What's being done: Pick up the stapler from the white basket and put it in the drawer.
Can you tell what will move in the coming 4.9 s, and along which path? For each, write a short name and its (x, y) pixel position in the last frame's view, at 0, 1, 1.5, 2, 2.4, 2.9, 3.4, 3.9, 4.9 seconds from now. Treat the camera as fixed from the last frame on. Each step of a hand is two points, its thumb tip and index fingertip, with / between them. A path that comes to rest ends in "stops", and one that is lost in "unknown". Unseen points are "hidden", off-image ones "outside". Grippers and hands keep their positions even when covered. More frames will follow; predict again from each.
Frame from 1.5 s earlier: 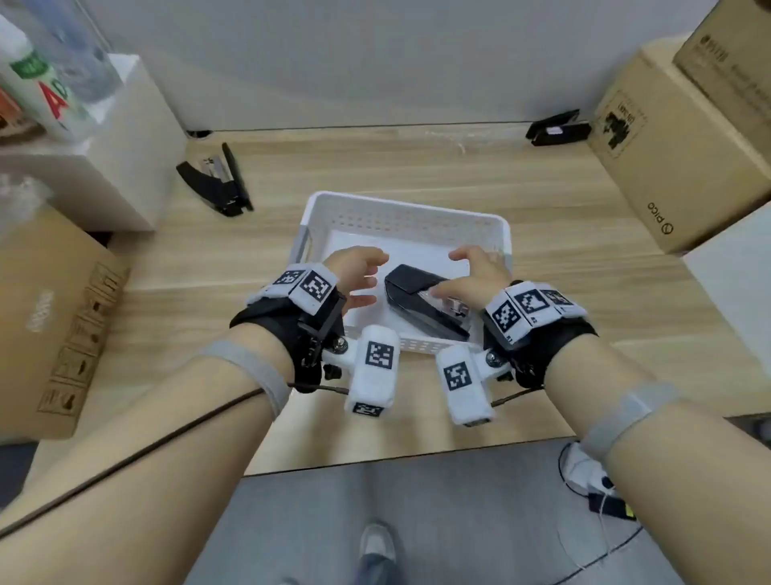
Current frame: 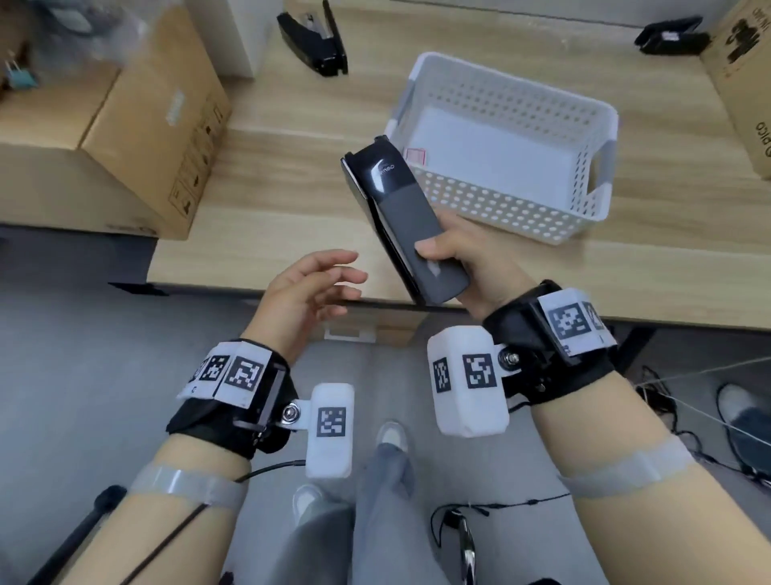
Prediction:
wide dark gray stapler: (404, 221) (384, 375) (344, 385) (306, 417) (283, 415) (262, 437) (279, 411) (270, 409) (254, 418)
wood-front drawer: (358, 320) (336, 306) (317, 349) (313, 392) (289, 398) stops
left hand: (336, 273)/(354, 256) (331, 324)/(338, 302) (319, 426)/(329, 411) (304, 520)/(312, 514) (205, 382)/(199, 397) (262, 436)/(270, 433) (264, 445)/(256, 408) (243, 480)/(235, 431) (251, 444)/(238, 407)
right hand: (416, 248)/(391, 225) (388, 388)/(378, 372) (346, 394)/(342, 386) (313, 423)/(308, 423) (282, 418)/(287, 415) (278, 415)/(277, 395) (255, 413)/(281, 402) (239, 423)/(284, 390) (256, 404)/(282, 369)

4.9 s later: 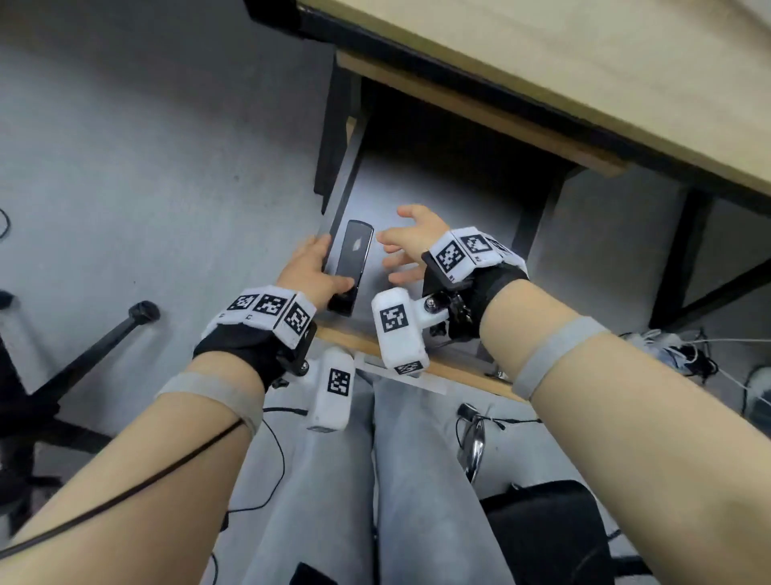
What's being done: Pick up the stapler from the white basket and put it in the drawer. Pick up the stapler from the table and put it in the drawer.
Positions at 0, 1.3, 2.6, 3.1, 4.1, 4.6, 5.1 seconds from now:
long slim black stapler: hidden outside outside outside (414, 249) (402, 274) (396, 274)
left hand: (357, 283)/(336, 241) outside outside outside (375, 244)/(339, 194) (350, 282)/(321, 246) (349, 284)/(321, 244)
right hand: (376, 237)/(399, 210) outside outside outside (392, 275)/(393, 248) (370, 293)/(385, 293) (379, 290)/(391, 302)

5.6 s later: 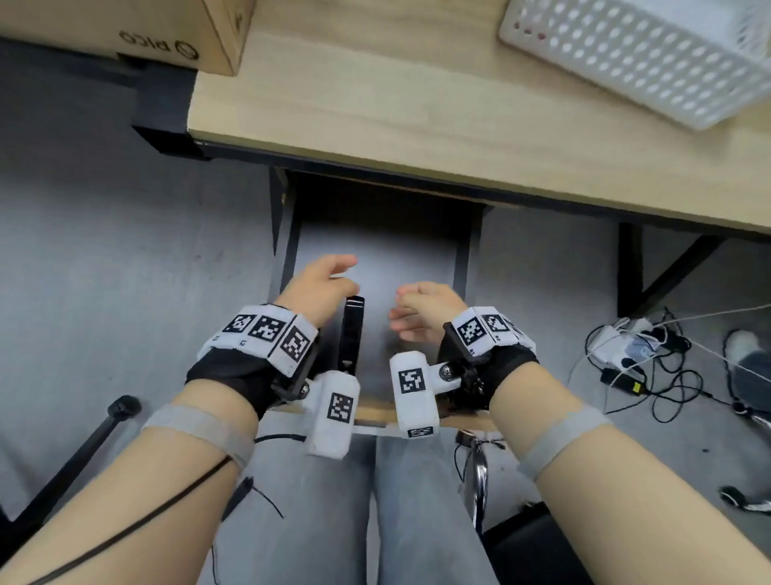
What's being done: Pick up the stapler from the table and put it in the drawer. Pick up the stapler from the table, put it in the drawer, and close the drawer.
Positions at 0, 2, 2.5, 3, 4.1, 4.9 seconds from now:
small black stapler: hidden outside outside outside (410, 330) (395, 346)
left hand: (356, 287)/(354, 260) (599, 28)/(538, 85) unknown
right hand: (394, 300)/(393, 294) outside unknown

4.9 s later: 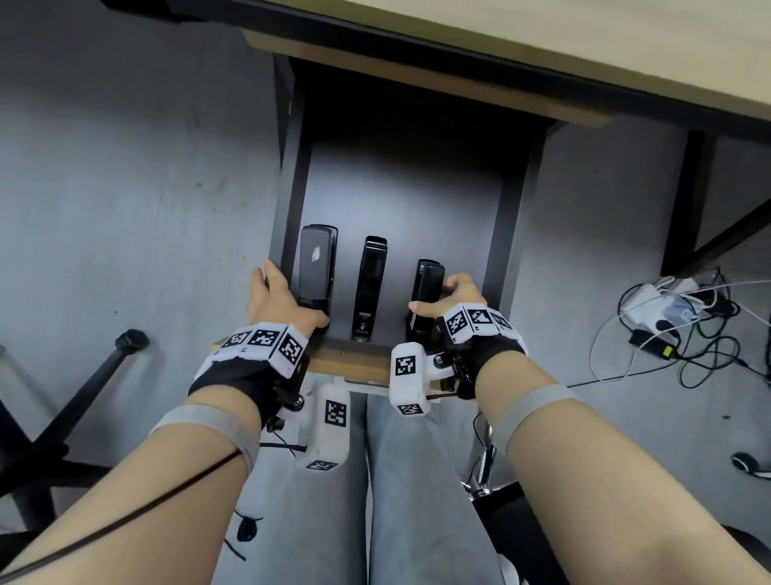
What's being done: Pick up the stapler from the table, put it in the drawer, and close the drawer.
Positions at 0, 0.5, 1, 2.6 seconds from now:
wood-front drawer: (400, 229) (400, 229) (400, 229) (426, 137)
left hand: (324, 319)/(264, 262) (311, 371)/(329, 359) (321, 353)/(322, 365) (405, 141)/(387, 109)
right hand: (410, 305)/(443, 286) (438, 370)/(437, 381) (435, 373)/(434, 384) (481, 150)/(491, 145)

